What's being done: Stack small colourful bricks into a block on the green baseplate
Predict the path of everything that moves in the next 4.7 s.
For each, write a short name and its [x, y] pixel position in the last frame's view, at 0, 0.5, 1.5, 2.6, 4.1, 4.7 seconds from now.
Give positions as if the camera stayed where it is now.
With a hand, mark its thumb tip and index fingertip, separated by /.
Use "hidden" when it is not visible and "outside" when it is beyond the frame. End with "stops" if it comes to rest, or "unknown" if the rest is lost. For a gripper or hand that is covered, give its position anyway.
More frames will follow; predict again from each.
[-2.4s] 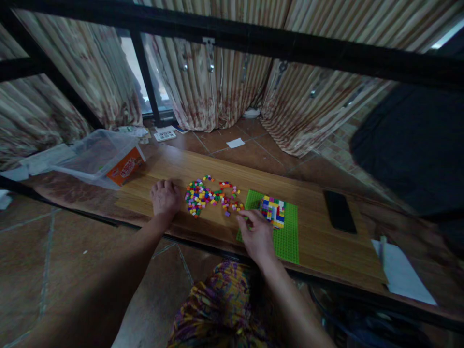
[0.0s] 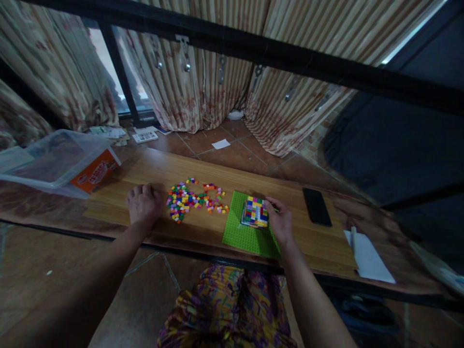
small orange-yellow brick: hidden hidden hidden hidden [246, 248] [275, 273]
left hand: [156, 193]/[153, 190] [156, 193]/[153, 190] [156, 193]/[153, 189] [155, 194]/[153, 190] [246, 250]/[244, 249] [282, 277]/[279, 282]
right hand: [266, 202]/[265, 199] [265, 201]/[261, 200] [240, 226]/[235, 223] [197, 209]/[197, 206] [247, 253]/[245, 247] [282, 275]/[275, 272]

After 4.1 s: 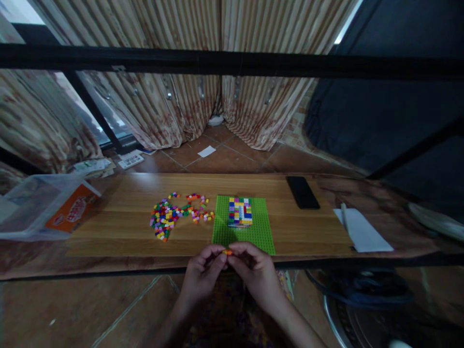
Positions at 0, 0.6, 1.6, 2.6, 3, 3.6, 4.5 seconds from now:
pile of small colourful bricks: [176, 214] [176, 214] [176, 214] [171, 206] [171, 214] [174, 215] [173, 209]
small orange-yellow brick: [228, 252] [254, 273] hidden hidden hidden hidden hidden
left hand: [227, 255]/[228, 254] [260, 275]/[260, 280] [176, 240]/[179, 237] [156, 219]/[153, 211] [145, 222]/[149, 213] [161, 202]/[169, 197] [158, 217]/[162, 209]
right hand: [228, 258]/[227, 251] [259, 273]/[255, 271] [198, 232]/[194, 233] [167, 219]/[165, 219] [179, 218]/[175, 216] [179, 216]/[174, 216] [182, 222]/[179, 217]

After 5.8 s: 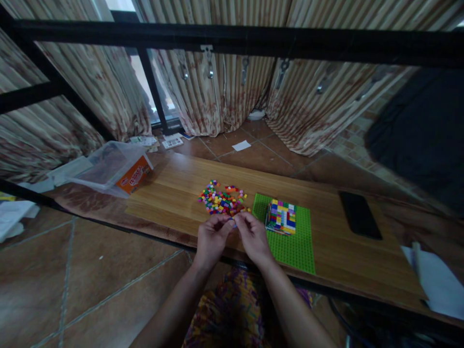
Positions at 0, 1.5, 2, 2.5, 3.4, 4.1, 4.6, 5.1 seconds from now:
small blue brick: [233, 218] [244, 231] [284, 237] [296, 212] [292, 212] [292, 214] hidden hidden
left hand: [237, 222]/[232, 222] [246, 234]/[244, 228] [279, 245]/[273, 235] [267, 233]/[262, 227] [264, 234]/[261, 229] [262, 235]/[261, 231] [231, 236]/[234, 231] [212, 208]/[200, 193]
right hand: [236, 216]/[232, 223] [245, 238]/[240, 228] [285, 243]/[284, 236] [294, 216]/[295, 212] [295, 216]/[292, 212] [294, 224]/[290, 213] [297, 244]/[303, 232] [291, 241]/[297, 229]

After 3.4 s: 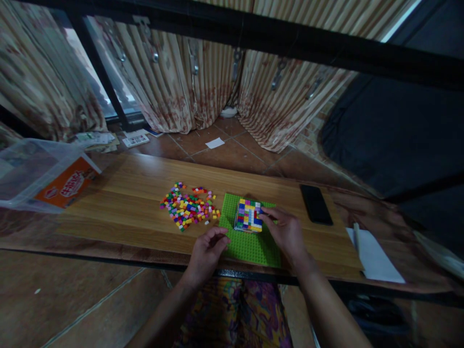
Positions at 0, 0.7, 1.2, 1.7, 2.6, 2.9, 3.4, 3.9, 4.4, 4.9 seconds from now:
left hand: [231, 239]/[229, 233] [230, 239]/[229, 234] [197, 245]/[201, 239] [176, 216]/[161, 200] [197, 222]/[178, 198] [198, 222]/[179, 199] [196, 219]/[178, 197] [195, 219]/[179, 197] [169, 215]/[171, 204] [161, 212]/[165, 204]
right hand: [261, 215]/[258, 212] [261, 223]/[257, 212] [264, 242]/[270, 229] [260, 239]/[266, 226] [243, 223]/[246, 211] [261, 233]/[265, 219] [263, 231]/[266, 218] [261, 230]/[264, 218] [272, 221]/[270, 222] [261, 224]/[255, 224]

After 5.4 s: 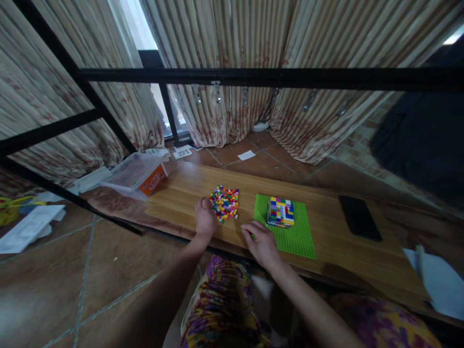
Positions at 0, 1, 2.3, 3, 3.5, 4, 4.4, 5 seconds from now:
small green brick: hidden hidden [284, 267] [254, 239] [303, 212] [290, 203] stops
left hand: [208, 210]/[211, 200] [213, 208]/[212, 202] [243, 255]/[242, 248] [226, 222]/[229, 219] [218, 216]/[219, 211] [197, 200]/[197, 198] stops
right hand: [244, 230]/[239, 232] [238, 227]/[231, 220] [289, 269]/[283, 262] [253, 239]/[254, 239] [301, 213]/[300, 212] [291, 205]/[287, 205] stops

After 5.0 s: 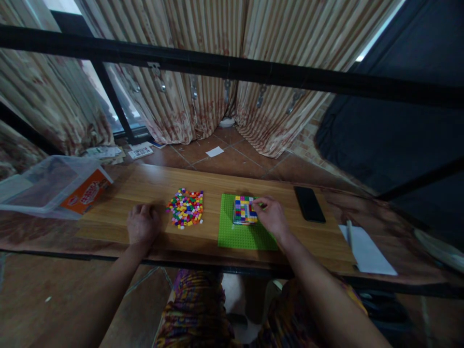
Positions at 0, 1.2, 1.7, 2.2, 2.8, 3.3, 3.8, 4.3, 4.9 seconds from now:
small dark brick: hidden hidden hidden hidden [229, 227] [238, 226] [249, 204] stops
small purple brick: hidden hidden hidden hidden [231, 231] [233, 235] [213, 236] [209, 235] [207, 235]
left hand: [154, 210]/[155, 209] [154, 211]/[157, 209] [167, 208]/[170, 201] [177, 205]/[179, 205] [233, 234]/[229, 223] [235, 238]/[233, 229] [213, 237]/[216, 236] [210, 238]/[212, 235] [208, 239]/[209, 236]

